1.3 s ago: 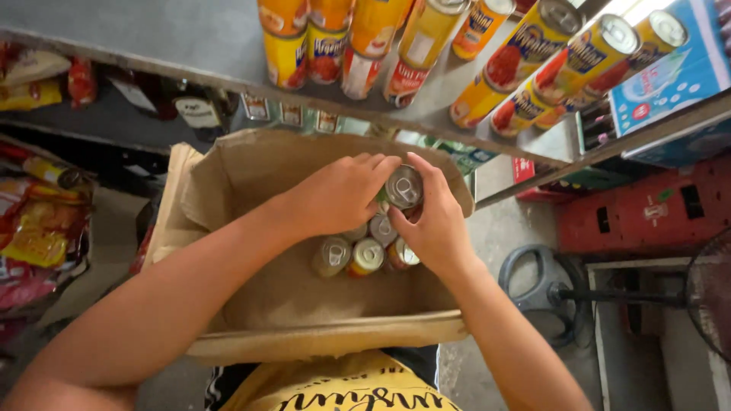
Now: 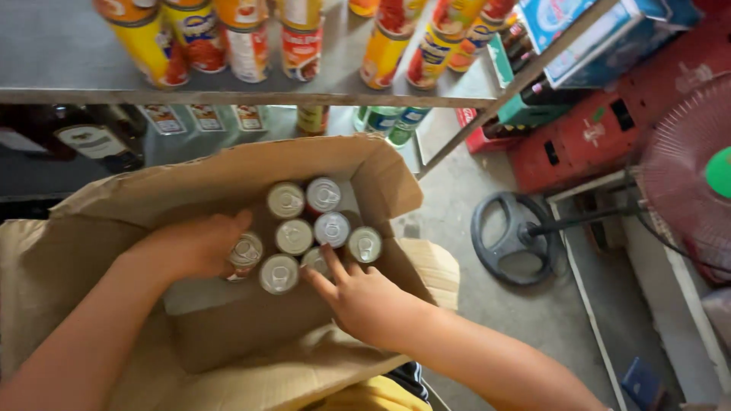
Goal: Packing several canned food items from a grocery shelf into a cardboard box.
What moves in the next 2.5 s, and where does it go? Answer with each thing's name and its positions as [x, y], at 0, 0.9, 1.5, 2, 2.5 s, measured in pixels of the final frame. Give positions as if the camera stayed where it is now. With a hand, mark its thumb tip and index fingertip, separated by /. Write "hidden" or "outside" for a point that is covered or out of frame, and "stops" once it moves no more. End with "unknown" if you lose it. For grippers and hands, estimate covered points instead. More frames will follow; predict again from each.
green-labelled pull-tab can: [242, 253] [259, 262] [281, 278] [265, 298] hidden
left hand: [235, 274]/[244, 223] [241, 274]/[275, 245] [259, 305]/[291, 266] [269, 243]/[273, 202] outside
right hand: [342, 308]/[309, 266] [338, 335]/[303, 300] [361, 343]/[325, 315] [357, 282]/[335, 225] outside

